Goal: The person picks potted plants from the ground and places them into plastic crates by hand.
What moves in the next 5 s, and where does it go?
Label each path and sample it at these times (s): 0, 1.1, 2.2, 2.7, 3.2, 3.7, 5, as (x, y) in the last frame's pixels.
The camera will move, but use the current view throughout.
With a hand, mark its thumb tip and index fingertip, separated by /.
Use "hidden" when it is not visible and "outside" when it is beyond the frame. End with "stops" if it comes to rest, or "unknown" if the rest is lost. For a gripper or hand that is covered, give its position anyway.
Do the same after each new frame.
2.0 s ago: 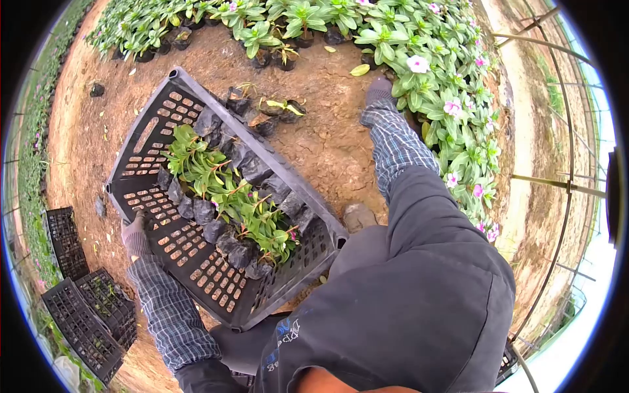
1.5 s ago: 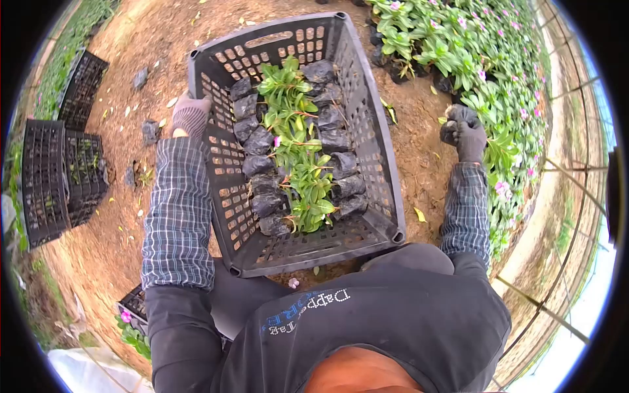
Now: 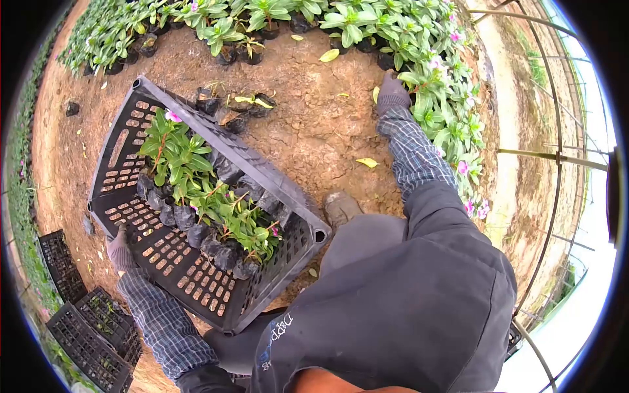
bunch of plants in black bags: (401, 65) (388, 48) (171, 158) (163, 160) stops
bunch of plants in black bags: hidden hidden hidden (434, 162) (426, 155) (415, 111) (194, 214)
right hand: (385, 89)/(392, 73) (372, 56)/(375, 57) (193, 192)/(190, 184) (375, 126)/(387, 118) (401, 151)/(406, 139) (399, 124)/(401, 125) (397, 96)/(391, 99)

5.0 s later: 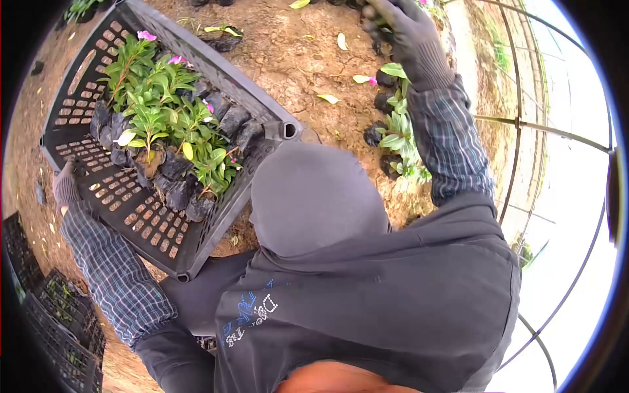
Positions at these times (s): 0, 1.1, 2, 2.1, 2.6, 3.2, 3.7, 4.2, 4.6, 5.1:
black plastic crate: (165, 138) (165, 143) (171, 135) (167, 133) (163, 131) (141, 140) (134, 146) (137, 147) (159, 145) (172, 133)
bunch of plants in black bags: (395, 152) (402, 138) (185, 170) (190, 158) (195, 161) stops
bunch of plants in black bags: hidden hidden hidden hidden hidden (442, 172) (395, 169) (394, 166) (395, 173) (307, 19)
right hand: (379, 2)/(371, 8) (384, 132)/(392, 133) (185, 185)/(196, 174) (205, 179)/(208, 164) (152, 169)/(141, 169) (326, 67)/(317, 69) (395, 172)/(393, 177) (395, 169)/(393, 173) (395, 162)/(396, 165) (289, 41)/(289, 16)

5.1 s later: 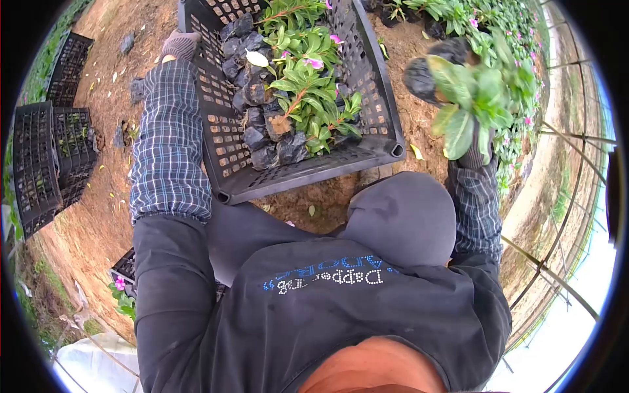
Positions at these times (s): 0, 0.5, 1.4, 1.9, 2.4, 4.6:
black plastic crate: (290, 88) (272, 83) (255, 81) (272, 84) (292, 87) (289, 82)
bunch of plants in black bags: (457, 86) (300, 117) (315, 132) stops
bunch of plants in black bags: hidden hidden (458, 222) (457, 190) (443, 26) (282, 88)
bunch of plants in black bags: hidden hidden (495, 184) (495, 184) hidden (398, 6)
left hand: (195, 35)/(183, 37) (199, 34)/(198, 36) (189, 36)/(187, 42) (189, 36)/(187, 39) stops
right hand: (442, 93)/(451, 77) (298, 96)/(306, 91) (454, 217)/(454, 220) (449, 184)/(456, 185) (424, 31)/(428, 16) (396, 16)/(394, 1)

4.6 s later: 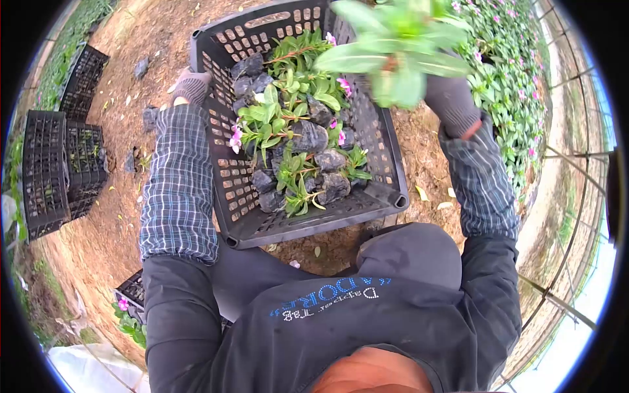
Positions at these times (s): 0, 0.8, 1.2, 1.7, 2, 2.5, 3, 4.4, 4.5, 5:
black plastic crate: (297, 126) (279, 119) (269, 122) (274, 122) (277, 124) (298, 128) (289, 124) (271, 127) (269, 130) (297, 122)
bunch of plants in black bags: (403, 54) (288, 85) (288, 85) (288, 85) (288, 85) (288, 85) hidden hidden hidden hidden
bunch of plants in black bags: hidden (506, 211) (483, 214) (483, 209) (481, 199) (323, 17) (257, 68) (262, 70) stops
bunch of plants in black bags: hidden (495, 180) (495, 180) (495, 180) (495, 180) hidden hidden (496, 145) (494, 142) (442, 48)
left hand: (208, 74)/(199, 72) (206, 71)/(202, 75) (198, 74)/(199, 76) (200, 73)/(200, 75) (205, 69)/(199, 74) (207, 78)/(197, 76) (209, 74)/(202, 77) (195, 76)/(194, 81) (193, 80)/(189, 82) (206, 65)/(202, 72)
right hand: (400, 66)/(398, 49) (426, 117)/(427, 113) (474, 207)/(477, 215) (478, 205)/(478, 208) (477, 203)/(474, 209) (360, 12)/(362, 6) (272, 63)/(274, 60) (484, 144)/(485, 145) (493, 138)/(500, 136) (447, 46)/(445, 47)

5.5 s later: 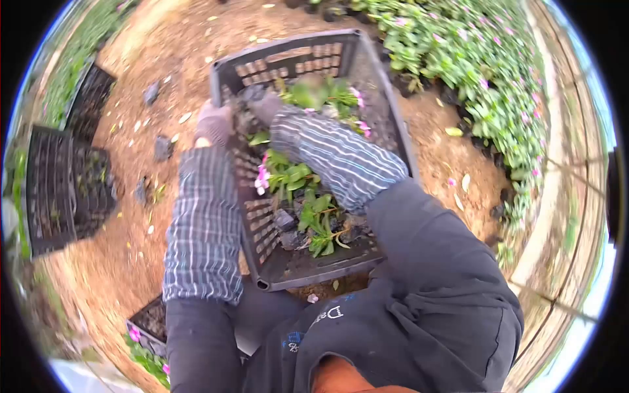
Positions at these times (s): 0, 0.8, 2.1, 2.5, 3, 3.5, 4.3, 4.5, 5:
black plastic crate: (310, 162) (293, 163) (316, 160) (294, 165) (286, 164) (285, 170) (319, 173) (318, 164) (315, 168)
bunch of plants in black bags: (283, 98) (270, 102) (270, 102) hidden hidden hidden hidden hidden hidden
bunch of plants in black bags: hidden (510, 208) (277, 137) (348, 148) hidden hidden hidden hidden hidden
bunch of plants in black bags: (506, 249) (506, 249) (506, 249) (506, 249) (502, 251) (514, 222) (298, 170) (286, 176) (295, 192)
left hand: (236, 103)/(223, 108) (226, 103)/(218, 112) (228, 98)/(215, 103) (218, 99)/(221, 110) (216, 106)/(218, 111) (212, 105)/(214, 114) (229, 102)/(224, 105) (236, 100)/(232, 103) (243, 100)/(234, 99)
right hand: (242, 103)/(241, 100) (498, 207)/(506, 204) (257, 148)/(261, 140) (378, 108)/(374, 101) (490, 238)/(497, 237) (508, 214)/(510, 219) (309, 168)/(310, 160) (272, 192)/(279, 188) (397, 174)/(421, 155)

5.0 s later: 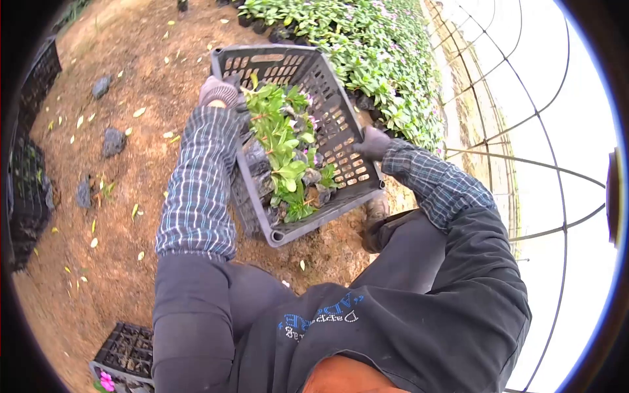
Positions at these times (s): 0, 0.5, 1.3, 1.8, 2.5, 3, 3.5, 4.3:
black plastic crate: (293, 142) (314, 135) (284, 150) (303, 136) (326, 136) (272, 145) (254, 146) (257, 153)
bunch of plants in black bags: hidden (420, 123) (392, 130) (385, 117) (321, 166) stops
left hand: (236, 84)/(222, 84) (250, 132)/(247, 138) (279, 147)/(274, 152) (284, 104)/(262, 111) (260, 77)/(230, 79) (217, 104)/(191, 92) (225, 104)/(198, 100) (211, 111)/(184, 102)
right hand: (355, 142)/(367, 130) (358, 144)/(355, 134) (394, 136)/(394, 135) (387, 126)/(387, 125) (322, 188)/(320, 192) (407, 113)/(401, 113) (435, 169)/(432, 171) (422, 167)/(422, 166)

